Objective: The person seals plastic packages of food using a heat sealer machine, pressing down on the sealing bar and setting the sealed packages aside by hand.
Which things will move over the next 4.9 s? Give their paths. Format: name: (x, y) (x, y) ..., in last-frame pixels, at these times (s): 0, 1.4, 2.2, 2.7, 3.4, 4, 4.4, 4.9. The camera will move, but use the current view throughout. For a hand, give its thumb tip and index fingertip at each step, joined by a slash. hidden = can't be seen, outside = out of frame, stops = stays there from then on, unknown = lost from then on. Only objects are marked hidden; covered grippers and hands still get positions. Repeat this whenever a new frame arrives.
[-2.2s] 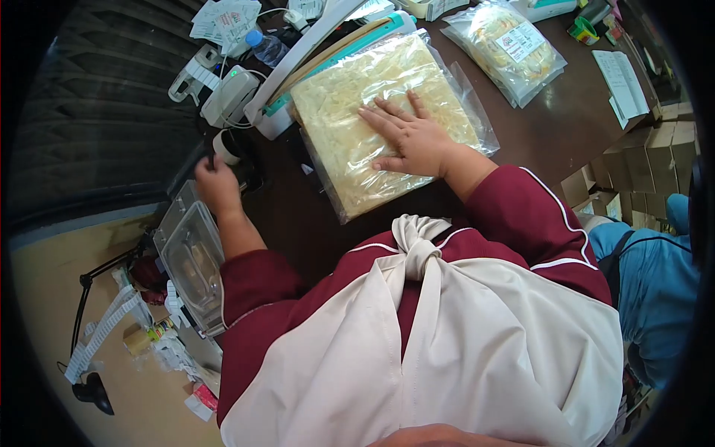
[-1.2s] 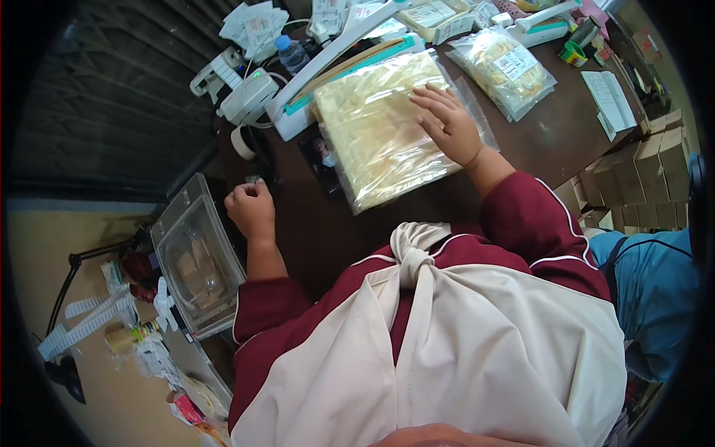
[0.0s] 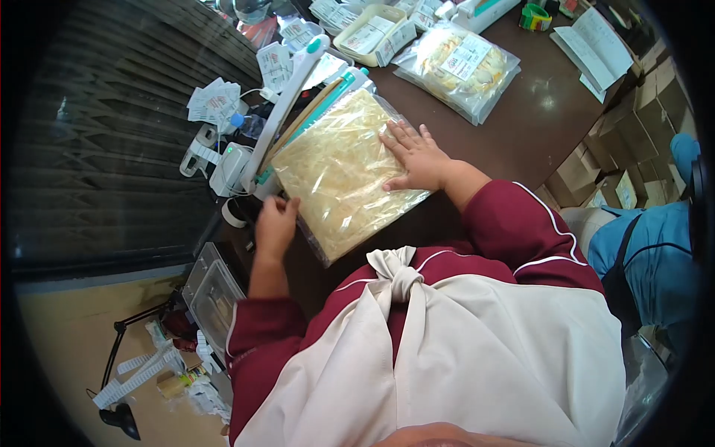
square pizza in plastic bag: (346, 173) (495, 172) (534, 151) (531, 144) hidden hidden hidden hidden
left hand: (297, 199)/(283, 206) (458, 182)/(457, 173) (531, 179)/(531, 144) (428, 246)/(413, 226) (354, 285)/(336, 280) (352, 398)/(359, 397) (353, 397)/(356, 392) (349, 423)/(361, 425)
right hand: (385, 186)/(383, 135) (541, 125)/(535, 115) (576, 146)/(581, 150) (498, 146)/(496, 133) (362, 299)/(348, 294) (353, 294)/(337, 279) (355, 282)/(342, 265) (262, 345)/(261, 338)

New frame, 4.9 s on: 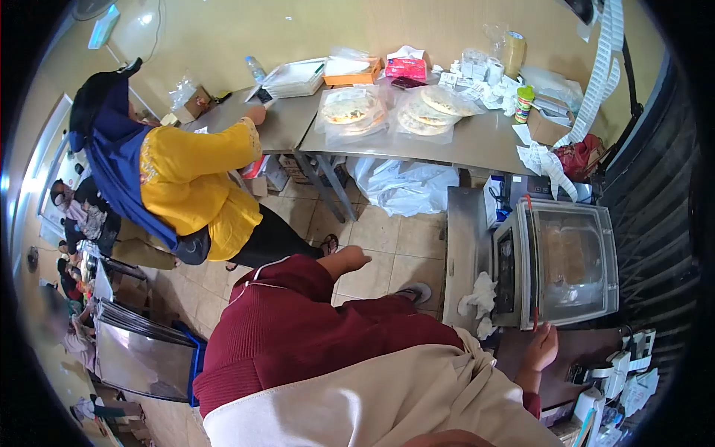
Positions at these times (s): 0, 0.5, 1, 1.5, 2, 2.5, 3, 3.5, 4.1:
stack of bagged round pizzas: (430, 112) (430, 112) (440, 108) (431, 110) (423, 111) (424, 116) (455, 123) (582, 331) (538, 372)
left hand: (372, 261)/(357, 265) (413, 109)/(413, 111) (419, 92)/(411, 100) (395, 112)/(393, 112) (396, 122)/(390, 123) (396, 134)/(391, 135) (447, 84)/(449, 90) (605, 293)/(604, 295) (513, 347)/(510, 341)
right hand: (542, 326)/(545, 323) (530, 244)/(548, 239) (534, 246)/(549, 240) (535, 246)/(548, 240) (535, 247)/(548, 242) (535, 248)/(549, 241) (545, 251)/(551, 245) (584, 387)/(583, 351) (546, 399)/(559, 399)

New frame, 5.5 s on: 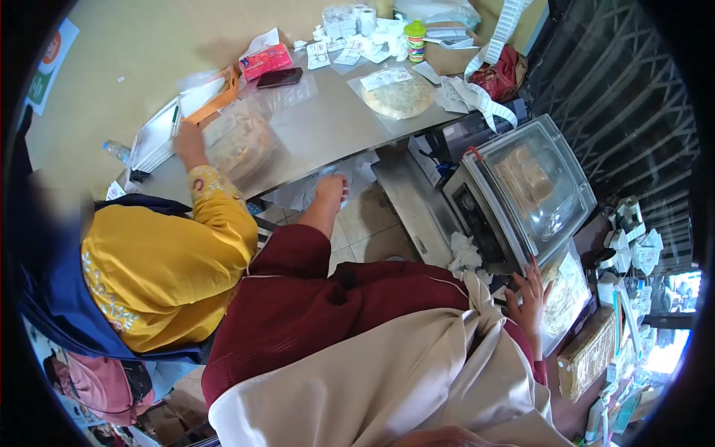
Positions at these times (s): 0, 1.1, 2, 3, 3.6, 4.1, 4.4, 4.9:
stack of bagged round pizzas: (237, 143) (237, 143) (239, 141) (250, 132) (566, 280) (568, 296) stops
left hand: (343, 176)/(345, 179) (208, 163)/(208, 170) (218, 173)/(219, 173) (214, 106)/(217, 107) (591, 257)/(595, 255) (547, 284)/(546, 279) (542, 285)/(543, 280) (535, 253)/(533, 247)
right hand: (509, 293)/(516, 276) (489, 274)/(494, 257) (483, 285)/(485, 275) (487, 291)/(494, 279) (600, 324)/(593, 296) (598, 316)/(601, 304) (600, 309)/(601, 296) (596, 329)/(594, 321)

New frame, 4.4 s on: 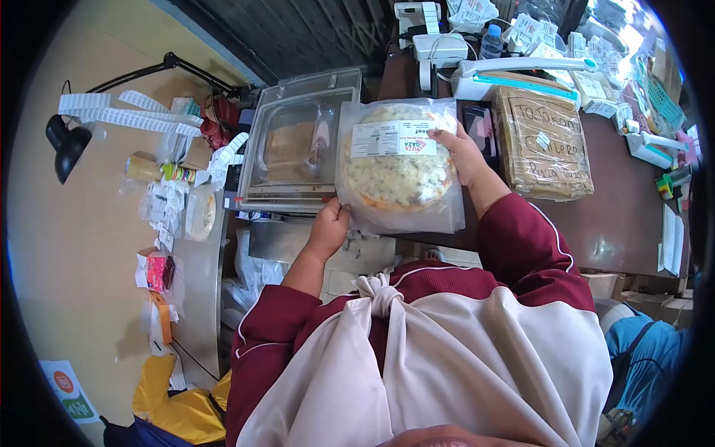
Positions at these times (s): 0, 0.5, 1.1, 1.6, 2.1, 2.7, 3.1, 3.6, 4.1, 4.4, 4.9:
round pizza in plastic bag: (200, 212) (200, 212) (202, 212) (182, 219) (355, 285) (539, 283) (545, 228) (562, 181) (541, 154) (550, 149) (542, 145)
left hand: (349, 206)/(352, 200) (292, 213)/(296, 206) (206, 236)/(217, 239) (150, 219)/(154, 216) (251, 351)/(236, 342) (490, 336)/(506, 238) (462, 191)/(477, 194) (541, 119)/(546, 130) (518, 96)/(513, 103) (551, 129)/(547, 109) (547, 131)/(541, 105)
right hand: (432, 133)/(433, 116) (470, 142)/(470, 134) (475, 278)/(479, 271) (480, 268)/(485, 259) (570, 255)/(576, 237) (573, 308)/(571, 288) (614, 247)/(597, 235) (612, 182)/(600, 168) (580, 116)/(571, 118) (563, 145)/(564, 121) (558, 142)/(557, 118)

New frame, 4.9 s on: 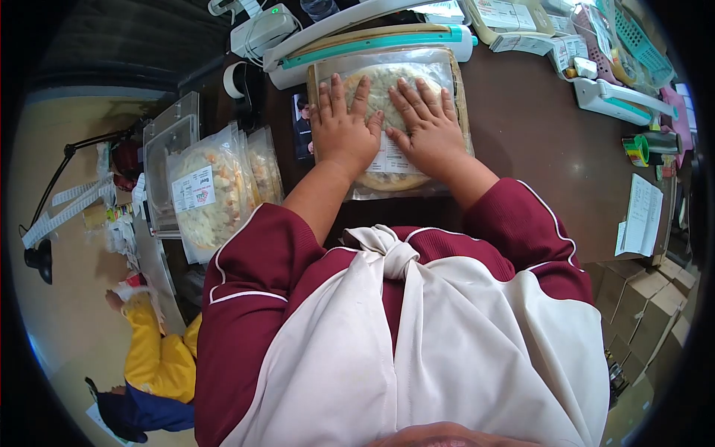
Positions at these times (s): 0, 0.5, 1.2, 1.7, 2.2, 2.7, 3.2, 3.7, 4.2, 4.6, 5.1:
white and teal heat sealer: (360, 22) (360, 22) (382, 24) (389, 37) (389, 35) (386, 36) (378, 37) (385, 33) (381, 34) (360, 17) (360, 17)
round pizza in plastic bag: (388, 125) (382, 96) (387, 90) (390, 91) (389, 89) (389, 89) (389, 89) (389, 89) (389, 89) (386, 90) (458, 124)
left hand: (377, 114)/(364, 79) (365, 86)/(355, 53) (355, 7)/(345, 15) (357, 17)/(353, 23) stops
right hand: (394, 128)/(395, 89) (376, 93)/(373, 60) (359, 86)/(364, 47) (371, 57)/(380, 48) (429, 11)/(432, 16) (431, 12)/(434, 16) (432, 10)/(434, 17) (432, 9)/(435, 16) (431, 10)/(434, 13) (478, 22)/(463, 25) (512, 125)/(519, 106)

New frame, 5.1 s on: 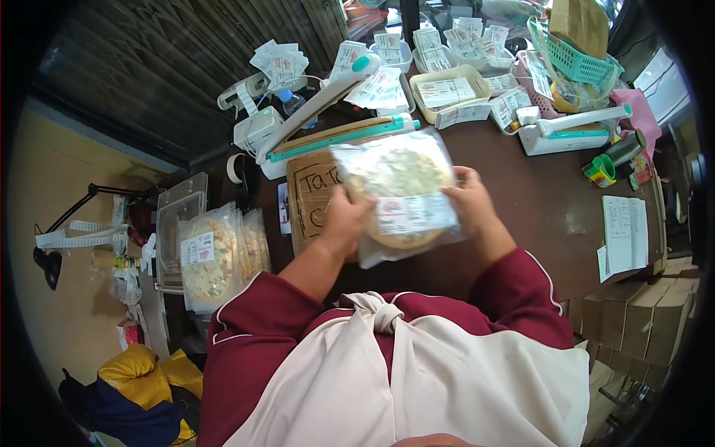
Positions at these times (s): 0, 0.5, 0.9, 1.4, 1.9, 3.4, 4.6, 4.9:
white and teal heat sealer: (320, 107) (320, 107) (320, 107) (320, 107) (320, 107) (336, 133) stops
round pizza in plastic bag: (400, 197) (513, 220) (514, 220) (519, 212) stops
round pizza in plastic bag: (207, 260) (207, 260) (207, 264) (167, 265) (342, 232) (346, 186) stops
left hand: (374, 196)/(362, 186) (286, 263)/(286, 245) (229, 305)/(232, 302) (97, 264)/(98, 262) (267, 202)/(269, 206) (315, 122)/(312, 126) (315, 125)/(318, 125) (315, 123)/(318, 126)
right hand: (443, 187)/(452, 170) (491, 235)/(504, 210) (462, 223)/(475, 203) (273, 316)/(233, 273) (379, 189)/(378, 197) (322, 169)/(326, 140) (377, 107)/(385, 109) (378, 106)/(386, 109)

